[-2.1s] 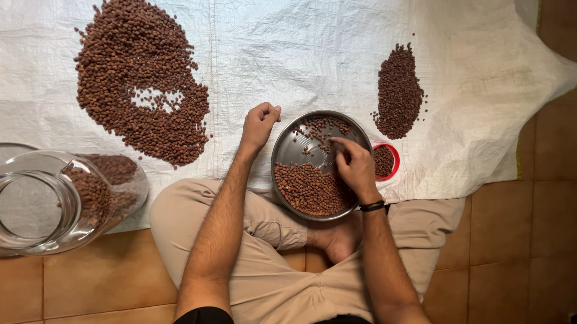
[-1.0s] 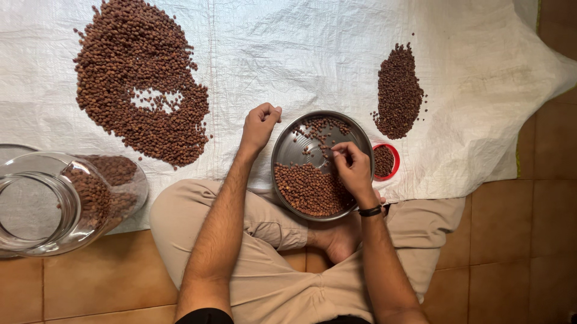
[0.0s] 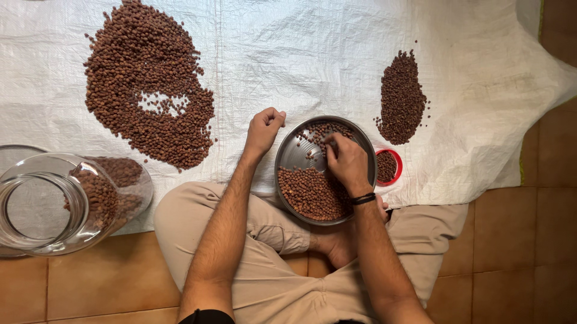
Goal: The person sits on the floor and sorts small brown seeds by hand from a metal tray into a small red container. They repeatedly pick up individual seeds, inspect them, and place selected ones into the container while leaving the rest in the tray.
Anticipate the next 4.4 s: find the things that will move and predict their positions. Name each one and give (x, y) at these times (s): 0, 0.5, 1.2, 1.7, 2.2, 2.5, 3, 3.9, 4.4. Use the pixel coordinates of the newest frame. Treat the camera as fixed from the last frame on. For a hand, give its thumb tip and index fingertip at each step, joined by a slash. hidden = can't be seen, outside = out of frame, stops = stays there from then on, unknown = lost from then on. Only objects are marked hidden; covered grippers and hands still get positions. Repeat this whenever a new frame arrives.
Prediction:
left hand: (284, 113)/(281, 127) (286, 114)/(283, 127) (286, 114)/(283, 127) (287, 114)/(285, 128) (264, 104)/(277, 109) (260, 96)/(276, 120) (278, 107)/(277, 129) (281, 109)/(280, 131) (282, 109)/(282, 130)
right hand: (328, 144)/(328, 139) (328, 142)/(325, 140) (313, 144)/(311, 136) (329, 137)/(328, 135) (256, 115)/(255, 109) (297, 123)/(292, 113) (341, 155)/(338, 140) (311, 155)/(313, 150) (317, 152)/(317, 147)

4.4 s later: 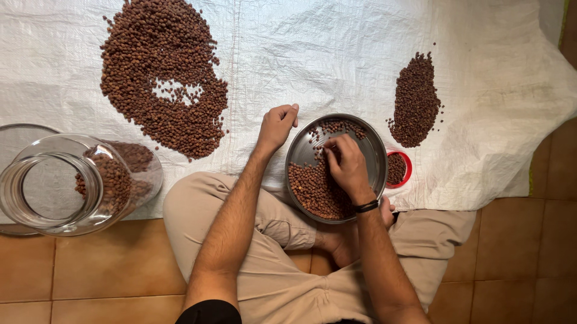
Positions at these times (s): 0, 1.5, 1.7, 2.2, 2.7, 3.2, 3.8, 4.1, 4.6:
right hand: (328, 151)/(329, 145) (305, 156)/(304, 157) (343, 141)/(339, 140) (329, 141)/(322, 124) (334, 143)/(327, 129) (337, 140)/(335, 127) (329, 140)/(329, 137) (323, 133)/(326, 128) (346, 134)/(342, 131)

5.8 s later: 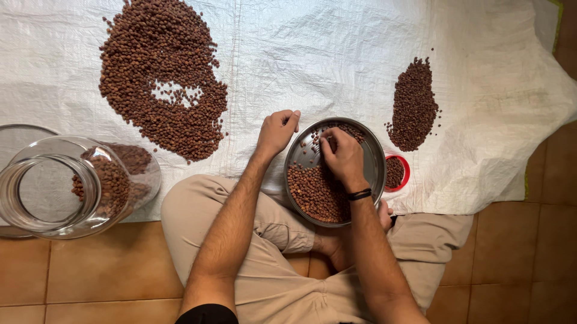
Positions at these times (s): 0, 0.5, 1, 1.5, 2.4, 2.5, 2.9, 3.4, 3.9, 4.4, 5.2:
right hand: (324, 140)/(325, 139) (323, 141)/(324, 139) (317, 145)/(319, 141) (345, 144)/(345, 142) (338, 131)/(339, 125) (338, 134)/(338, 132) (346, 133)/(347, 131) (365, 130)/(358, 131) (337, 134)/(340, 130) (368, 136)/(365, 134) (354, 140)/(351, 129)

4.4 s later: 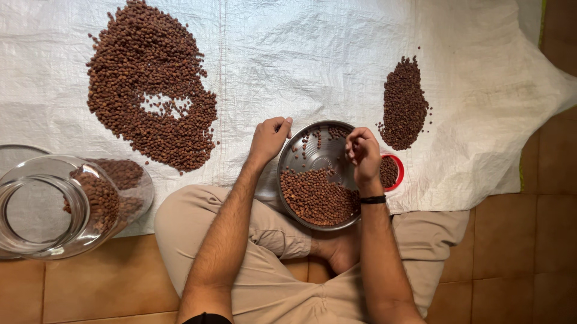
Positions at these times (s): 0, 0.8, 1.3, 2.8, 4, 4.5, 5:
right hand: (358, 139)/(354, 138) (345, 144)/(341, 133) (335, 146)/(335, 137) (330, 134)/(328, 127) (345, 140)/(345, 134) (365, 139)/(359, 137) (356, 140)/(356, 134)

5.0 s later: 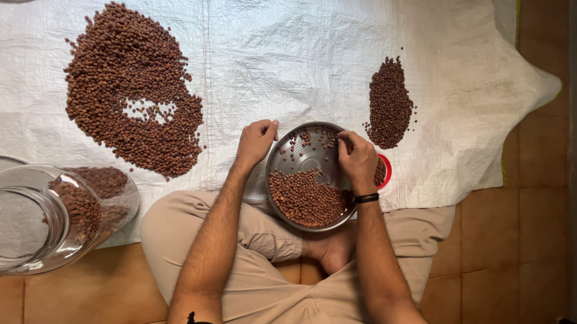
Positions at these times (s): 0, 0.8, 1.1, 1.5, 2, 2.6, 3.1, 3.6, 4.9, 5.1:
right hand: (341, 138)/(340, 132) (343, 135)/(339, 131) (346, 142)/(341, 136) (337, 142)/(337, 137) (344, 135)/(347, 134) (333, 139)/(333, 134) (363, 138)/(360, 139) (330, 143)/(333, 144) (347, 148)/(342, 145) (347, 149)/(345, 137)

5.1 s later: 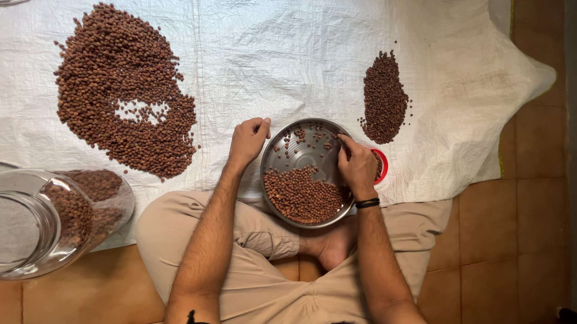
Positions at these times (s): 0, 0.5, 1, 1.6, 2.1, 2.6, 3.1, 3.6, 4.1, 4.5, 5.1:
handful of small brown seeds: hidden hidden hidden hidden hidden hidden hidden (385, 231) (369, 209) (359, 196) (368, 163)
left hand: (268, 119)/(267, 136) (268, 118)/(267, 136) (267, 117)/(266, 135) (263, 115)/(264, 134) (271, 150)/(282, 176) (337, 211)/(367, 231) (374, 212)/(396, 223) (379, 207)/(386, 229) (411, 226)/(403, 237) (435, 257)/(433, 254) (342, 266)/(342, 265)
right hand: (343, 146)/(341, 134) (334, 148)/(335, 141) (332, 148)/(333, 145) (332, 145)/(338, 145) (339, 171)/(333, 171) (352, 253)/(347, 236) (404, 245)/(404, 240) (414, 215)/(414, 211) (361, 201)/(345, 200) (370, 183)/(367, 187) (388, 153)/(373, 153)

